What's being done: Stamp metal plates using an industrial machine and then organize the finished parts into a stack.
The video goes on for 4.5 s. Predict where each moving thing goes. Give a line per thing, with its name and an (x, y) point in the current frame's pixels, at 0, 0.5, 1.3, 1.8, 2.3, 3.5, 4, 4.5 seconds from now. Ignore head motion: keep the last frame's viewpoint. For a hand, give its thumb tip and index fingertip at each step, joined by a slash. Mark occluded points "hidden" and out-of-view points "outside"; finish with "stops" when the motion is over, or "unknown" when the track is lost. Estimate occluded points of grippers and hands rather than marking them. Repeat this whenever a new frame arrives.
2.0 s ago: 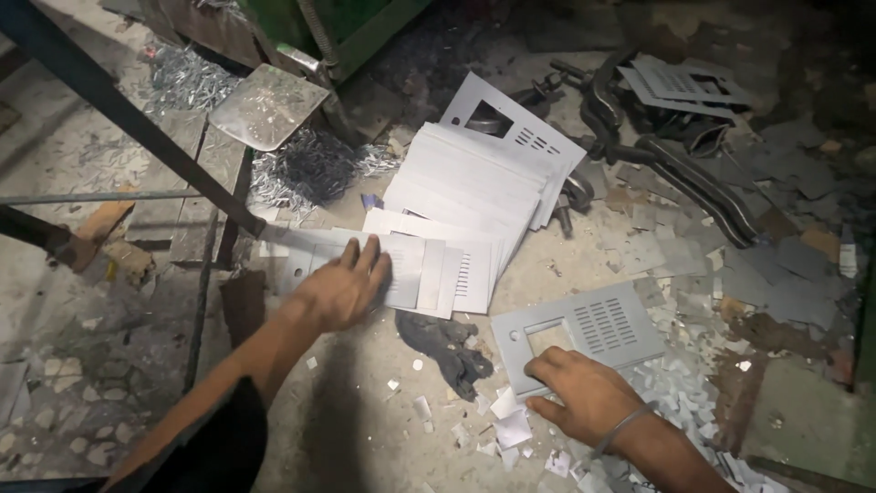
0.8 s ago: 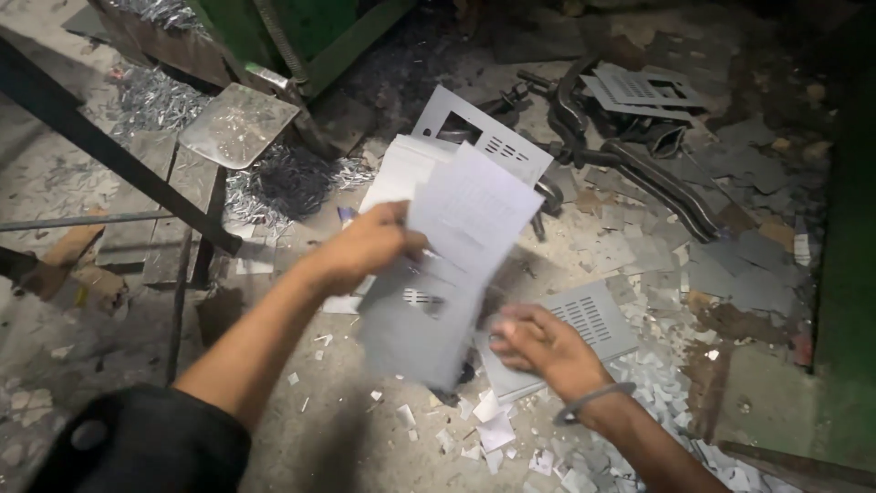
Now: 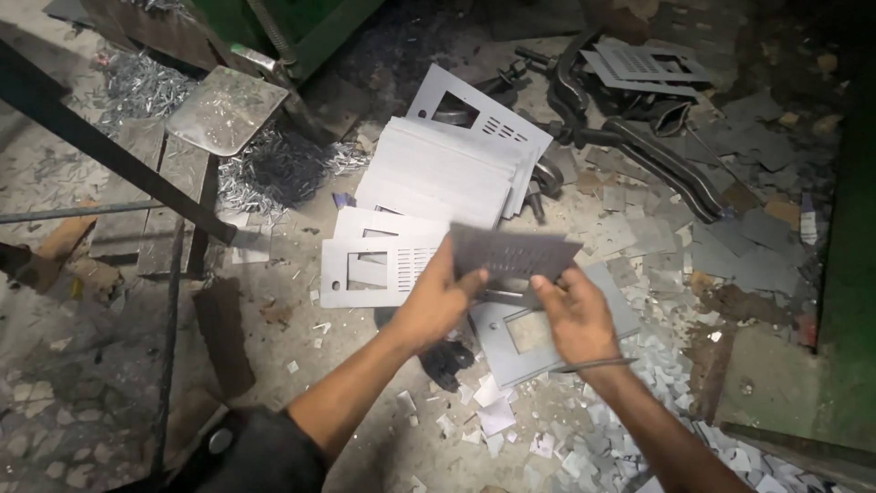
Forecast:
thick stack of stamped metal plates: (418, 226) (418, 226) (364, 208) (343, 191) (345, 189) (372, 197) (348, 171) (298, 194)
small bunch of stamped metal plates: (512, 263) (562, 313) hidden hidden hidden hidden hidden hidden
left hand: (486, 272)/(483, 238) (382, 256)/(365, 221) (343, 244)/(311, 221) (346, 227)/(331, 207) (359, 232)/(338, 191) (386, 221)/(362, 182) (367, 165)/(346, 173) (301, 190)/(317, 206)
right hand: (538, 284)/(531, 267) (583, 327)/(582, 314) (474, 267)/(474, 273) (451, 271)/(467, 263) (450, 268)/(481, 250) (461, 260)/(496, 216) (455, 255)/(499, 205) (440, 271)/(456, 247)

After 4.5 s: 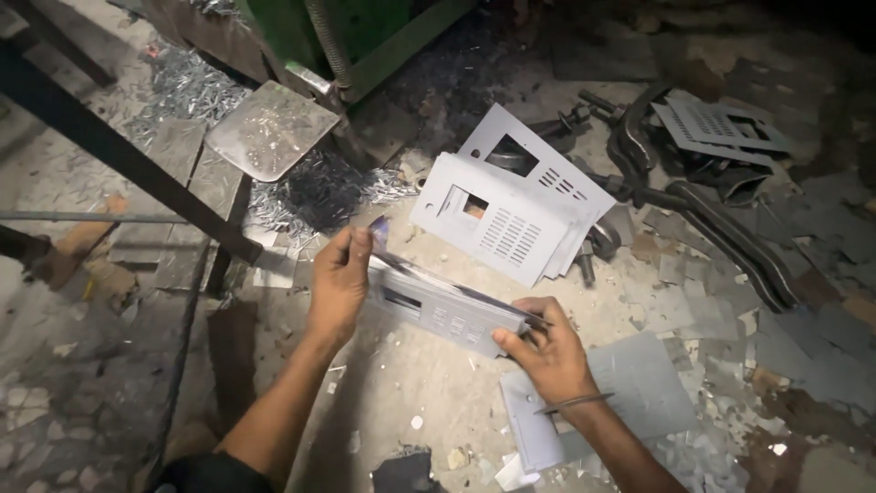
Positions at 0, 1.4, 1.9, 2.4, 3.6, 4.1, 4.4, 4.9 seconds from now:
thick stack of stamped metal plates: (445, 304) (428, 315) (435, 302) (424, 327) (441, 312) (443, 329) (480, 331) (614, 408)
left hand: (367, 232)/(378, 247) (379, 253)/(384, 265) (348, 263)/(373, 257) (333, 290)/(359, 277) (391, 272)/(384, 279) (364, 300)/(376, 287) (354, 292)/(385, 273) (530, 379)/(520, 370)
right hand: (500, 334)/(517, 309) (475, 349)/(488, 319) (488, 333)/(495, 302) (481, 353)/(481, 317) (529, 292)/(515, 328) (505, 320)/(495, 318) (554, 333)/(542, 309) (653, 353)/(638, 351)

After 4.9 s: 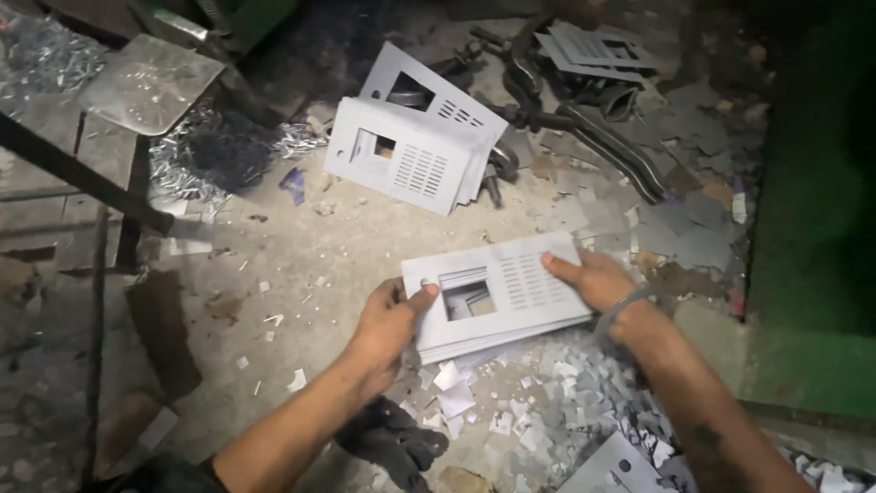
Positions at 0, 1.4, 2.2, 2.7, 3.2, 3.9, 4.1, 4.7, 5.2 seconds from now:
thick stack of stamped metal plates: (495, 294) (502, 323) stops
loose bunch of stamped metal plates: (413, 141) (413, 145) (378, 197) (487, 247) (508, 294) hidden hidden hidden hidden
pair of stamped metal plates: (616, 472) hidden hidden hidden hidden hidden hidden (642, 468) (542, 290)
left hand: (435, 290)/(432, 288) (449, 246)/(434, 242) (331, 181)/(342, 186) (332, 236)/(371, 242) (455, 325)/(432, 270) (431, 313)/(413, 264) (410, 302)/(393, 258) (405, 290)/(389, 248) (511, 272)/(509, 263)
right hand: (546, 257)/(539, 261) (450, 154)/(498, 92) (398, 219)/(384, 203) (494, 280)/(488, 243) (552, 424)/(540, 383) unknown

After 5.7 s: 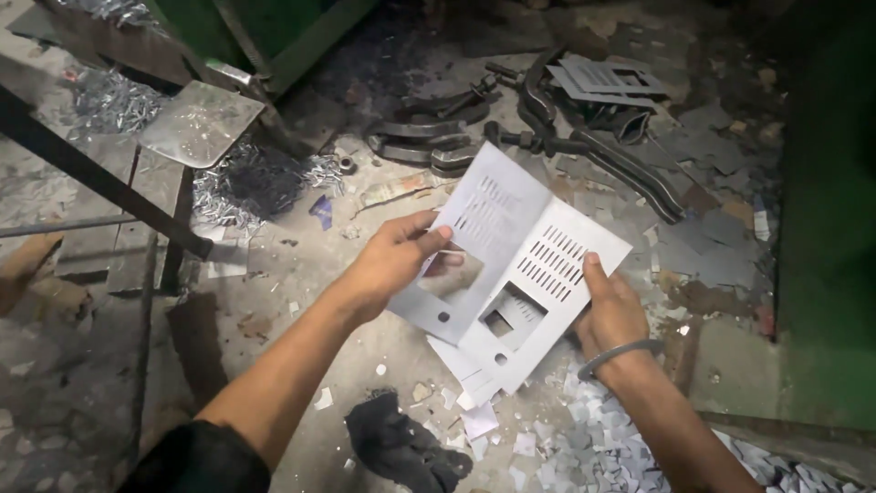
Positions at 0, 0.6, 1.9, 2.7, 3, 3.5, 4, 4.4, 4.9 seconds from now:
thick stack of stamped metal plates: (472, 377) (472, 377) (515, 318) (517, 314) (517, 315) (517, 345) (511, 393) stops
pair of stamped metal plates: (509, 267) (557, 248) hidden hidden hidden hidden hidden hidden hidden
left hand: (446, 232)/(459, 233) (528, 289)/(529, 270) (469, 380)/(450, 291) (475, 378)/(453, 293) (470, 383)/(455, 297) (455, 406)/(449, 313) (433, 381)/(395, 344) (443, 385)/(398, 378) (434, 376)/(418, 387)
right hand: (595, 259)/(576, 258) (699, 234)/(644, 235) (545, 273)/(568, 294) (547, 265)/(564, 287) (553, 282)/(557, 292) (574, 342)/(585, 319) (577, 372)/(582, 349) (565, 361)/(578, 355) (569, 365)/(566, 362)

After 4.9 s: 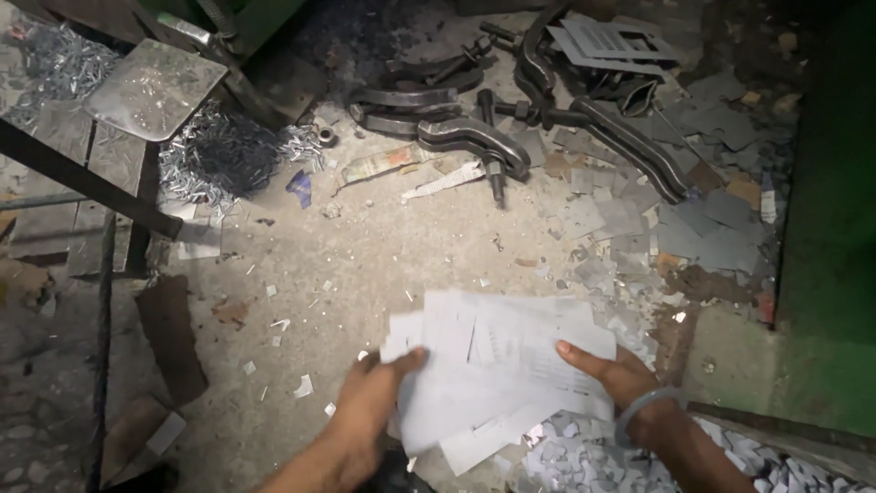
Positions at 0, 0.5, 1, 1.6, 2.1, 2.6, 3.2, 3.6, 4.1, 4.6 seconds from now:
thick stack of stamped metal plates: (500, 367) (514, 360) (511, 365) (483, 382) (455, 280) (463, 305) (447, 307) (453, 308) (466, 301) (452, 353)
left hand: (424, 348)/(404, 358) (464, 357)/(415, 338) (482, 347)/(455, 260) (450, 398)/(455, 359) (401, 310)/(394, 252) (390, 343)/(401, 273) (399, 352)/(341, 265) (402, 356)/(364, 260) (414, 335)/(384, 285) (383, 365)/(374, 320)
right hand: (564, 342)/(558, 339) (562, 342)/(558, 343) (553, 354)/(556, 328) (524, 357)/(517, 326) (486, 296)/(498, 250) (498, 325)/(508, 266) (495, 330)/(516, 243) (496, 330)/(510, 251) (504, 322)/(516, 272) (510, 320)/(505, 306)

